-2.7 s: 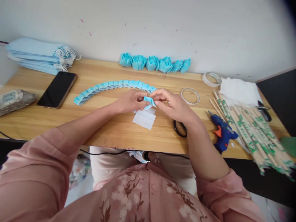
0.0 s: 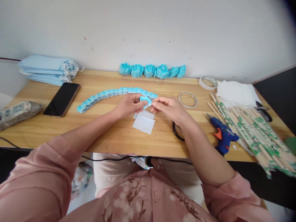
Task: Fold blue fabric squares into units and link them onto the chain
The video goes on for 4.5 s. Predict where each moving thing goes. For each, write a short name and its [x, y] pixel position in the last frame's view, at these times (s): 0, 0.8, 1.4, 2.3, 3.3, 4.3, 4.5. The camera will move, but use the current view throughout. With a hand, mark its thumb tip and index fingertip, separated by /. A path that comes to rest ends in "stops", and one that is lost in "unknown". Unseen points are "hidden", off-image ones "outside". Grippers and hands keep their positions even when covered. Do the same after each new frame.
left hand: [150, 103]/[144, 106] [151, 106]/[145, 110] [154, 106]/[143, 111] [151, 98]/[143, 103] [149, 98]/[143, 102] [147, 94]/[142, 103] [146, 92]/[142, 103]

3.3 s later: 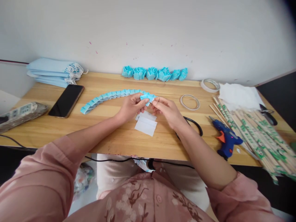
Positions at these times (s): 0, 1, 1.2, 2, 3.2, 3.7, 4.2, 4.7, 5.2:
folded blue fabric square: [148, 99] [149, 101] [149, 101] [148, 100] [150, 101] [151, 101] [151, 103] [155, 104] [154, 104]
left hand: [152, 100]/[145, 104] [149, 96]/[144, 105] [149, 94]/[144, 104] [152, 104]/[146, 107] [151, 107]/[145, 109] [151, 107]/[147, 109] [151, 108]/[146, 110] [151, 108]/[149, 112] [151, 107]/[147, 113]
right hand: [152, 102]/[152, 106] [150, 106]/[154, 110] [150, 106]/[154, 110] [153, 102]/[154, 107] [152, 107]/[153, 106] [154, 107]/[154, 108] [153, 107]/[153, 103] [155, 104]/[154, 94] [153, 105]/[153, 94]

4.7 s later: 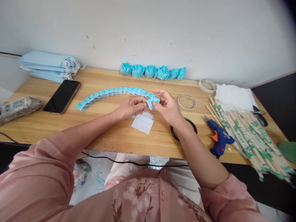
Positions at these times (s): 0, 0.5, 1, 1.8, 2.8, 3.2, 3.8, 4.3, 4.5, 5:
folded blue fabric square: [152, 102] [152, 103] [152, 101] [148, 98] [149, 98] [152, 101] [149, 98] stops
left hand: [148, 106]/[146, 110] [149, 105]/[144, 111] [148, 104]/[146, 112] [146, 101]/[144, 108] [146, 101]/[144, 108] [147, 104]/[146, 110] [146, 100]/[143, 106] [145, 100]/[142, 107] stops
right hand: [152, 103]/[152, 93] [151, 103]/[151, 93] [151, 101]/[152, 91] [151, 103]/[151, 101] [151, 103]/[153, 93] [150, 103]/[151, 91] [185, 81]/[182, 75] [180, 111]/[177, 110] [175, 112]/[172, 110] [170, 109]/[168, 111]

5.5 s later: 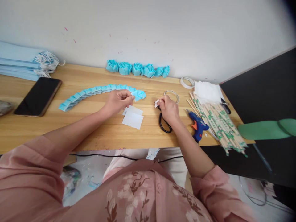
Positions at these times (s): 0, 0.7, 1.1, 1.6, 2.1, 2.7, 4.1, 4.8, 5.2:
folded blue fabric square: [137, 96] [141, 102] [141, 103] [140, 101] [139, 100] [139, 99] [141, 97] [142, 101] [142, 102]
small white piece of tape: [157, 102] hidden hidden hidden [139, 101] [138, 99] [139, 98] [139, 101] [140, 104]
left hand: [135, 98]/[131, 103] [139, 104]/[134, 108] [141, 105]/[135, 109] [139, 103]/[135, 107] [139, 102]/[134, 106] [139, 101]/[134, 106] [140, 100]/[135, 106] [143, 104]/[135, 109] [141, 104]/[134, 108]
right hand: [161, 101]/[158, 102] [145, 99]/[144, 99] [145, 102]/[142, 101] [143, 103]/[140, 102] [144, 102]/[139, 101] [144, 102]/[139, 102] [140, 101]/[142, 86] [140, 102]/[139, 91] [147, 95]/[142, 89]

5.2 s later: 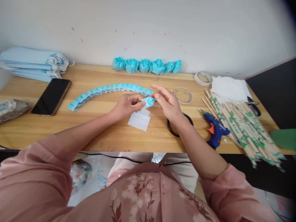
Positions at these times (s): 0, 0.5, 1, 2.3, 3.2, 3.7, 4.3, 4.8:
folded blue fabric square: [148, 102] [146, 99] stops
black-handled scissors: [176, 123] [176, 123] [176, 120] [176, 117] [175, 115] [183, 117] stops
small white piece of tape: [147, 104] [142, 99] stops
small white piece of tape: hidden hidden [166, 105] [166, 105] [166, 103] [153, 98] [148, 101] [147, 103]
left hand: [147, 104]/[139, 108] [147, 102]/[140, 105] [145, 101]/[139, 104] [147, 101]/[138, 103] [147, 99]/[138, 102] [147, 100]/[139, 103] [148, 100]/[140, 102] [148, 102]/[141, 104]
right hand: [154, 94]/[149, 87] [162, 100]/[157, 84] [178, 124]/[179, 118] [169, 105]/[169, 106] [174, 103]/[172, 104] [160, 98]/[157, 101] [157, 100]/[153, 105] [156, 101]/[153, 107]

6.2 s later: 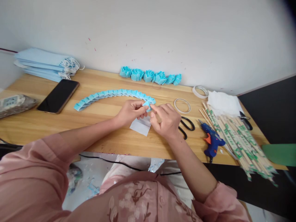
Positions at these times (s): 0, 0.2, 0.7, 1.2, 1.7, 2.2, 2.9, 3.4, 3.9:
folded blue fabric square: [148, 106] [149, 104] [150, 107] [149, 108] [152, 110] [153, 116] [150, 109] [151, 109] [150, 111]
small white piece of tape: [152, 106] [152, 106] [154, 108] [152, 111] [154, 112] hidden hidden hidden hidden
left hand: [152, 108]/[146, 114] [151, 107]/[145, 112] [151, 113]/[147, 114] [151, 112]/[145, 114] [150, 110]/[146, 112] [151, 117]/[146, 119] [151, 111]/[147, 113] stops
right hand: [153, 113]/[149, 106] [162, 105]/[161, 94] [150, 111]/[153, 98] [154, 108]/[152, 99] [155, 106]/[155, 98] [151, 110]/[151, 102] [153, 110]/[153, 100] [155, 107]/[154, 100] [153, 109]/[152, 101]

